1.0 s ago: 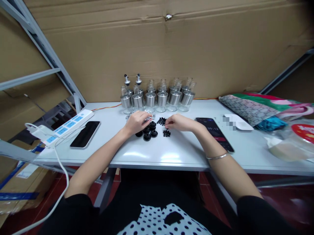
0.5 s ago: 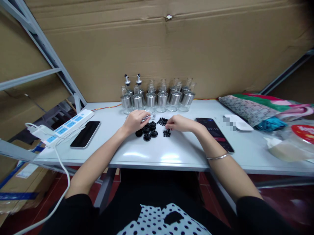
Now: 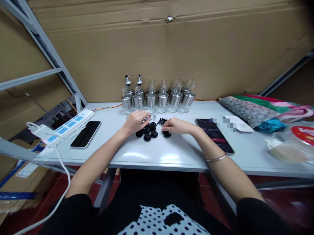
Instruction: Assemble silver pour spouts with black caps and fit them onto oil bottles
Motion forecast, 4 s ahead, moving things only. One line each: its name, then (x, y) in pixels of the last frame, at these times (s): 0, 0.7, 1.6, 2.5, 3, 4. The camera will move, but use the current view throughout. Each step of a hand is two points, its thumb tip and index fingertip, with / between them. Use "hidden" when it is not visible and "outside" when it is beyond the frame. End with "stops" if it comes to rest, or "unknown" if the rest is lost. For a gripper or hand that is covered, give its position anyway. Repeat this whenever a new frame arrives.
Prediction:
right hand: (161, 129)/(164, 134) (164, 131)/(166, 134) (162, 132)/(166, 134) (164, 140)/(163, 132) (147, 121)/(148, 120) (150, 105)/(151, 116)

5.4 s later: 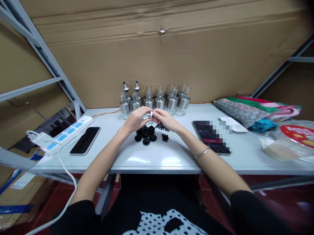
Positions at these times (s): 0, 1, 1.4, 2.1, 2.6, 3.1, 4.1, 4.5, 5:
silver pour spout: (149, 115) (141, 114) (139, 116) (147, 119) (144, 120) (141, 119) (140, 119) (138, 118) (140, 119)
round black stopper cap: (154, 115) (147, 114) (146, 115) (151, 118) (148, 119) (145, 118) (145, 120) (142, 119) (145, 119)
left hand: (152, 119)/(153, 112) (147, 122)/(145, 112) (147, 122)/(143, 113) (147, 123)/(151, 116) (145, 123)/(149, 117) (146, 122)/(147, 116) (145, 125)/(145, 119) (144, 121)/(143, 117) (148, 120)/(148, 119)
right hand: (151, 112)/(153, 118) (148, 119)/(145, 116) (149, 119)/(145, 116) (151, 118)/(151, 119) (148, 119)/(152, 123) (147, 121)/(146, 121) (149, 122)/(146, 124) (147, 122)/(144, 118) (146, 116)/(149, 123)

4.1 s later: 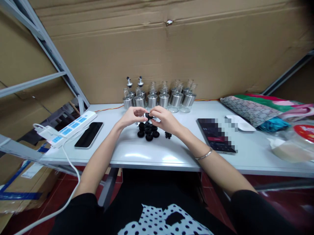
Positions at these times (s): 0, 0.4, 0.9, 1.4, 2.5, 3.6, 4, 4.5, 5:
silver pour spout: (143, 115) (141, 114) (144, 115) (145, 112) (134, 108) (137, 117) (138, 116) (139, 116) hidden
round black stopper cap: (148, 116) (146, 114) (148, 115) (149, 112) (155, 108) (155, 112) (154, 114) (154, 111) (151, 124)
left hand: (148, 121)/(148, 115) (148, 117)/(146, 113) (151, 116)/(151, 115) (152, 116)/(151, 110) (138, 109)/(136, 103) (140, 121)/(143, 112) (140, 121)/(142, 112) (138, 117)/(142, 114) (138, 117)/(142, 115)
right hand: (152, 118)/(149, 120) (150, 118)/(148, 114) (150, 112)/(153, 119) (152, 114)/(152, 114) (155, 110)/(158, 106) (156, 113)/(155, 113) (155, 115)/(154, 115) (154, 113)/(154, 109) (150, 125)/(146, 123)

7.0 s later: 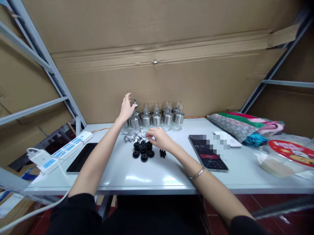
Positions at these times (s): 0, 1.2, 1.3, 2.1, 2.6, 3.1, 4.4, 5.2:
glass oil bottle with steel sleeve: (136, 117) (155, 124) (157, 124) (149, 135) (154, 139) (149, 130) (155, 124) (155, 126)
silver pour spout with black cap: (135, 104) (149, 105) (152, 106) (140, 109) (140, 107) (136, 107) (131, 99) (147, 119)
left hand: (133, 104)/(131, 94) (152, 102)/(154, 98) (157, 105)/(155, 97) (149, 121)/(143, 117) (151, 111)/(143, 114) (148, 105)/(144, 109) (146, 99)/(140, 102) (154, 128)/(147, 128)
right hand: (150, 137)/(146, 139) (147, 130)/(155, 114) (148, 131)/(155, 117) (148, 150)/(145, 140) (167, 145)/(147, 146) (157, 136)/(143, 136) (152, 132)/(156, 118) (153, 131)/(153, 117)

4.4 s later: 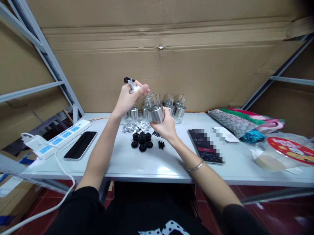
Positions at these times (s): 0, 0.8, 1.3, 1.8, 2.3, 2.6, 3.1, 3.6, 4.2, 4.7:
glass oil bottle with steel sleeve: (157, 114) (157, 116) (131, 107) (131, 107) (134, 110) (137, 111) (138, 106) stops
silver pour spout with black cap: (132, 86) (149, 108) (119, 87) (122, 91) (131, 99) (136, 102) (134, 102) (141, 107) (151, 115) (149, 121)
left hand: (149, 86)/(143, 89) (156, 118)/(148, 117) (128, 94)/(125, 94) (130, 95)/(126, 100) (137, 102)/(131, 106) (139, 106)/(135, 109) (140, 106)/(136, 106) (144, 118)/(147, 121) (153, 120)/(148, 120) (149, 126)/(147, 127)
right hand: (152, 123)/(157, 108) (153, 121)/(155, 108) (161, 114)/(163, 103) (159, 115)/(161, 104) (154, 118)/(156, 108) (153, 119)/(154, 109) (153, 119)/(153, 110) (151, 117)/(153, 117) (154, 118)/(155, 117) (151, 121)/(150, 123)

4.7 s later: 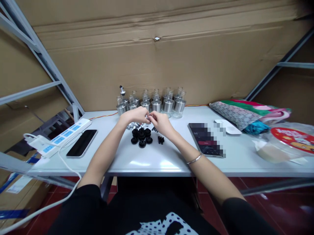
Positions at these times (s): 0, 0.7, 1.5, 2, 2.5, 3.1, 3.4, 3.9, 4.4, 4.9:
silver pour spout with black cap: (147, 117) (151, 116) (154, 113) (156, 113) (153, 108) (148, 101) (144, 101) (144, 102) (144, 103) (147, 111)
thin black spout tube: hidden hidden hidden hidden hidden (160, 111) (159, 124) (160, 127) stops
left hand: (147, 122)/(146, 123) (151, 118)/(150, 119) (154, 115)/(152, 116) (155, 114)/(154, 115) (155, 115)/(156, 117) (154, 103)/(148, 104) (150, 103)/(145, 104) (150, 104)/(145, 105) (150, 105)/(144, 106) (154, 118)/(146, 115)
right hand: (149, 117)/(148, 119) (153, 112)/(153, 119) (155, 110)/(156, 121) (157, 109)/(156, 119) (158, 112)/(159, 118) (164, 104)/(163, 115) (159, 122)/(160, 128) (162, 124)/(163, 126) (163, 123)/(164, 124) (153, 113)/(151, 113)

